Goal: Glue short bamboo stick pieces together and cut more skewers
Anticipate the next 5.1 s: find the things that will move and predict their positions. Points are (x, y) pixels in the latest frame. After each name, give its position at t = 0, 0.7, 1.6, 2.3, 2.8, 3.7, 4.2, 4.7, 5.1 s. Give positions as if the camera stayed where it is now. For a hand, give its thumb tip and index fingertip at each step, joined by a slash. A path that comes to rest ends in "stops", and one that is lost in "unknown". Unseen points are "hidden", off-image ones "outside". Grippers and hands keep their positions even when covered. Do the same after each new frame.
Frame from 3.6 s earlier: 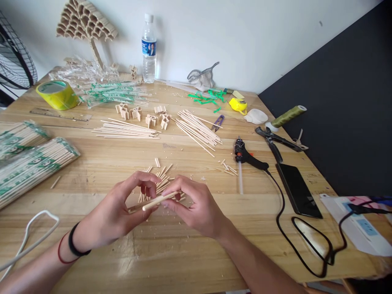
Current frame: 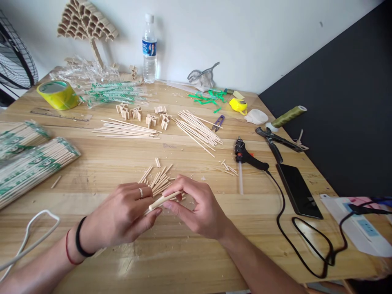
glued bamboo stick assembly: (149, 210) (144, 208) (140, 203) (140, 201) (139, 201) (140, 199) (143, 202) (145, 202) (142, 203)
left hand: (158, 207)/(151, 219) (155, 202)/(154, 209) (151, 202)/(159, 178) (151, 200)/(157, 180) (148, 200)/(157, 182) (147, 201)/(161, 190) (149, 201)/(160, 195) (151, 201)/(163, 196) (148, 201)/(161, 190)

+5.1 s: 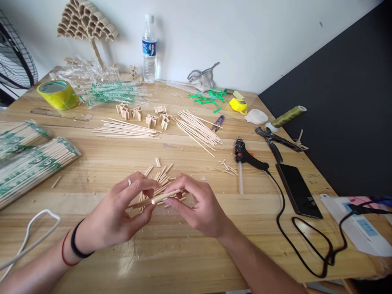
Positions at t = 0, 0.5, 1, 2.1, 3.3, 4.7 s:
long single bamboo stick: (166, 195) (168, 192) (174, 186) (189, 169) (186, 237) (200, 225)
glued bamboo stick assembly: (142, 203) (157, 200) (155, 195) (171, 181) (176, 160) (165, 161)
left hand: (149, 201)/(161, 190) (152, 193)/(157, 180) (140, 189)/(154, 169) (145, 206)/(164, 184) (150, 219)/(169, 217) (151, 216)/(170, 218)
right hand: (165, 199)/(166, 200) (167, 197)/(167, 196) (172, 191)/(172, 193) (171, 184)/(169, 177) (183, 186)/(175, 185) (184, 183)/(179, 184)

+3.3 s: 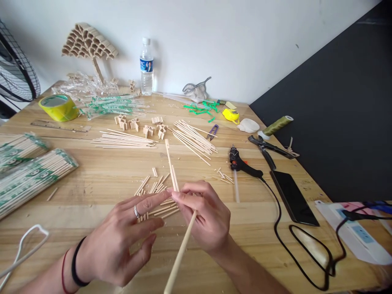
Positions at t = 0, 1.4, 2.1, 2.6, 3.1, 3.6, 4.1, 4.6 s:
long single bamboo stick: (182, 249) (196, 237) (168, 239) (181, 245) (198, 236) (185, 251) stops
glued bamboo stick assembly: (172, 170) (162, 172) (183, 174) (174, 172) (160, 172) (177, 172) (179, 164) (173, 166)
right hand: (179, 196)/(171, 196) (180, 194)/(175, 195) (179, 194)/(163, 192) (179, 194)/(170, 193) (182, 191)/(175, 192) (179, 195)/(167, 196) (178, 195)/(167, 200) (178, 194)/(168, 196)

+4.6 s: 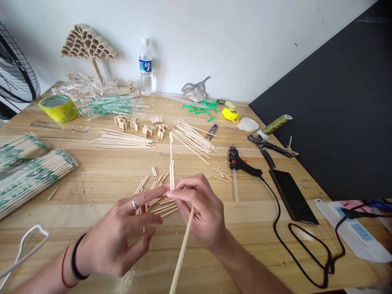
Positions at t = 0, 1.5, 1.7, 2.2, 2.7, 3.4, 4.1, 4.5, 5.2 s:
long single bamboo stick: (183, 247) (194, 246) (212, 246) (224, 242) (234, 241) (215, 246) (229, 242) (244, 205) (190, 195)
glued bamboo stick assembly: (171, 165) (162, 169) (160, 170) (153, 179) (146, 184) (153, 197) (155, 192) (162, 228) (146, 231)
left hand: (146, 227)/(163, 228) (146, 223)/(163, 225) (147, 223)/(163, 225) (146, 225)/(164, 228) (146, 222)/(160, 233) (136, 206)/(151, 215) (129, 208)/(141, 211) (154, 217)/(164, 201) (159, 235)/(147, 250)
right hand: (176, 193)/(167, 195) (179, 191)/(169, 194) (179, 192)/(172, 193) (178, 192)/(177, 190) (178, 194)/(178, 192) (170, 202)/(170, 199) (179, 192)/(180, 187) (183, 182)/(183, 184) (151, 226)/(159, 219)

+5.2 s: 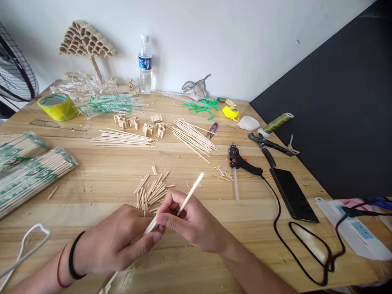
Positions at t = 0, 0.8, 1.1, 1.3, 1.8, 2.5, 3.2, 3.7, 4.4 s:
long single bamboo stick: (190, 194) (192, 199) (192, 201) (189, 207) (190, 206) (185, 205) (166, 196) stops
glued bamboo stick assembly: (147, 230) (144, 221) (144, 222) (145, 226) (146, 225) (146, 224) (146, 223) stops
left hand: (159, 234)/(148, 249) (155, 223)/(150, 242) (155, 223)/(147, 243) (157, 226)/(144, 246) (157, 225)/(147, 242) (157, 225)/(147, 241) (156, 224)/(147, 240) (156, 223)/(149, 237) (156, 221)/(149, 235)
right hand: (152, 225)/(160, 218) (159, 205)/(158, 212) (158, 209)/(156, 213) (153, 220)/(151, 216) (153, 219)/(156, 219) (156, 216)/(157, 217) (155, 215)/(156, 216) (156, 213)/(157, 215) (157, 212)/(158, 213)

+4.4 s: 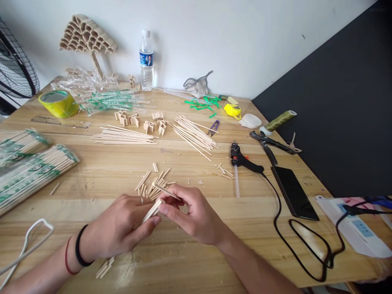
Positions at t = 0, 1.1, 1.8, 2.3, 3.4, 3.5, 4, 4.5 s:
long single bamboo stick: (167, 192) (164, 191) (156, 193) stops

